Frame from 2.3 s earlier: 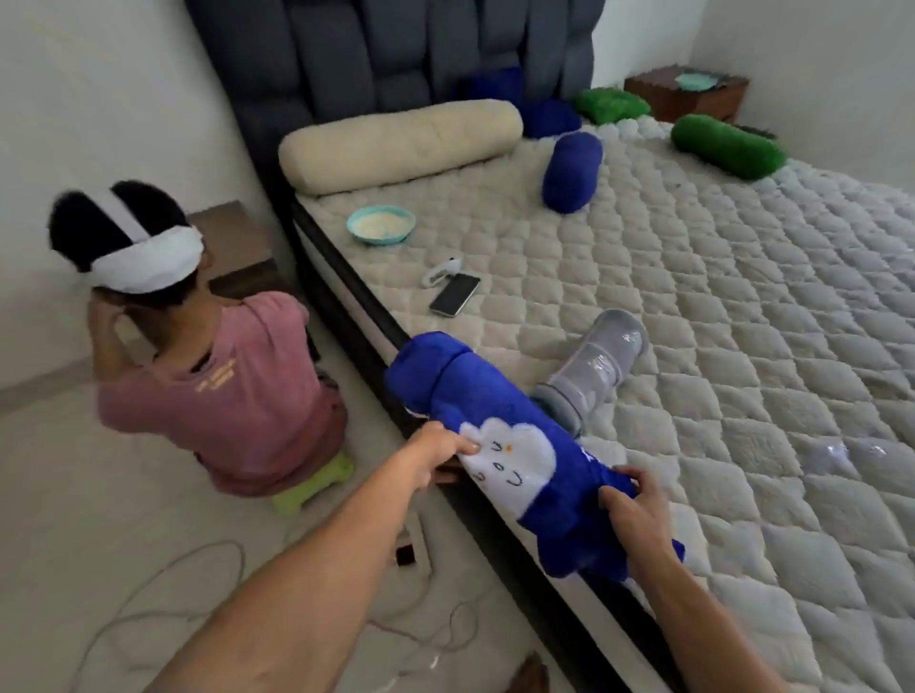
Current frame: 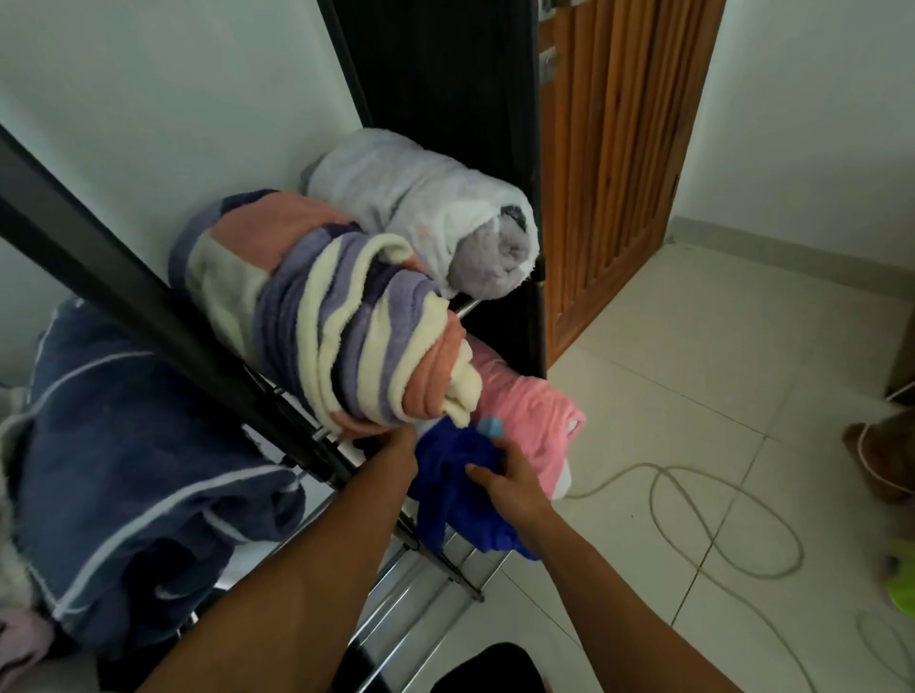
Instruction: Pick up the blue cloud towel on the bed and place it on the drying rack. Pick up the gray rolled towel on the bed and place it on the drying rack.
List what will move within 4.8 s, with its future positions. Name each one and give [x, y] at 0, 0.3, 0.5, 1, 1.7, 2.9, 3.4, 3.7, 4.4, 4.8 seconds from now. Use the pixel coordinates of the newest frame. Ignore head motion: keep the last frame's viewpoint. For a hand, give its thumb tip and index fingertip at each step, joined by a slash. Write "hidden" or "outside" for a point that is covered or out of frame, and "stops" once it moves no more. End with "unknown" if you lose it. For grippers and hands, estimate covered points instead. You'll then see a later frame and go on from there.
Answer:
blue cloud towel: [457, 483] [460, 497] [446, 489] hidden hidden hidden hidden [439, 494] stops
right hand: [468, 463]/[484, 441] [475, 509]/[488, 462] [576, 532]/[590, 495] outside unknown

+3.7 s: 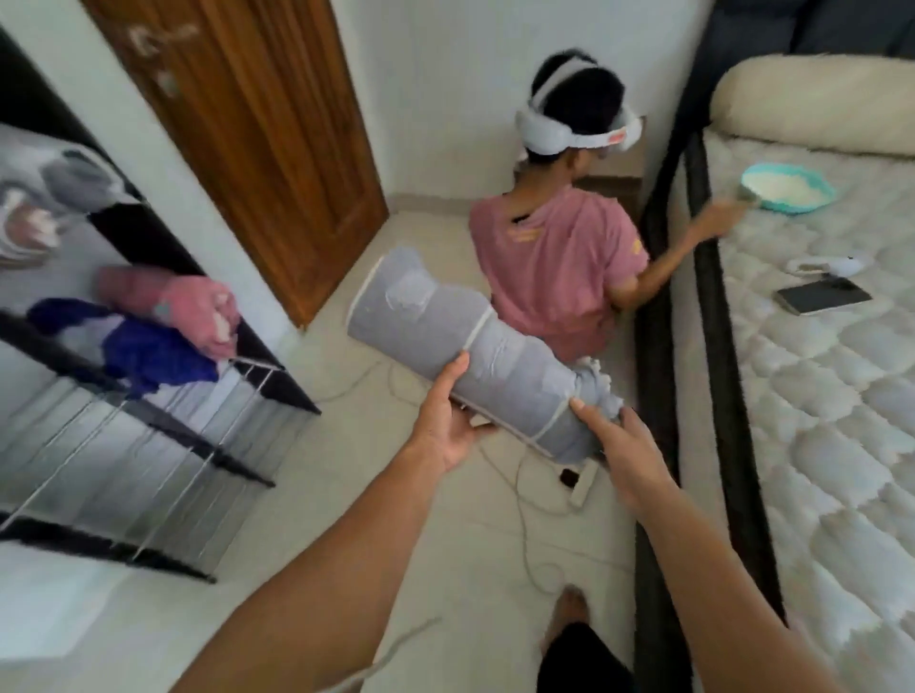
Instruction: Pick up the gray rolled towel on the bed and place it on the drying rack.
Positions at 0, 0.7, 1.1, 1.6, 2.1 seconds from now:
gray rolled towel with light grid lines: [479, 357] [139, 431] [94, 408] [66, 407] [76, 402]
left hand: [473, 357]/[487, 360] [97, 422]/[141, 446] [72, 388]/[92, 420] [49, 397]/[46, 415] [69, 389]/[65, 411]
right hand: [567, 400]/[577, 392] [205, 424]/[218, 411] [130, 410]/[160, 404] [96, 411]/[112, 414] [99, 420]/[117, 415]

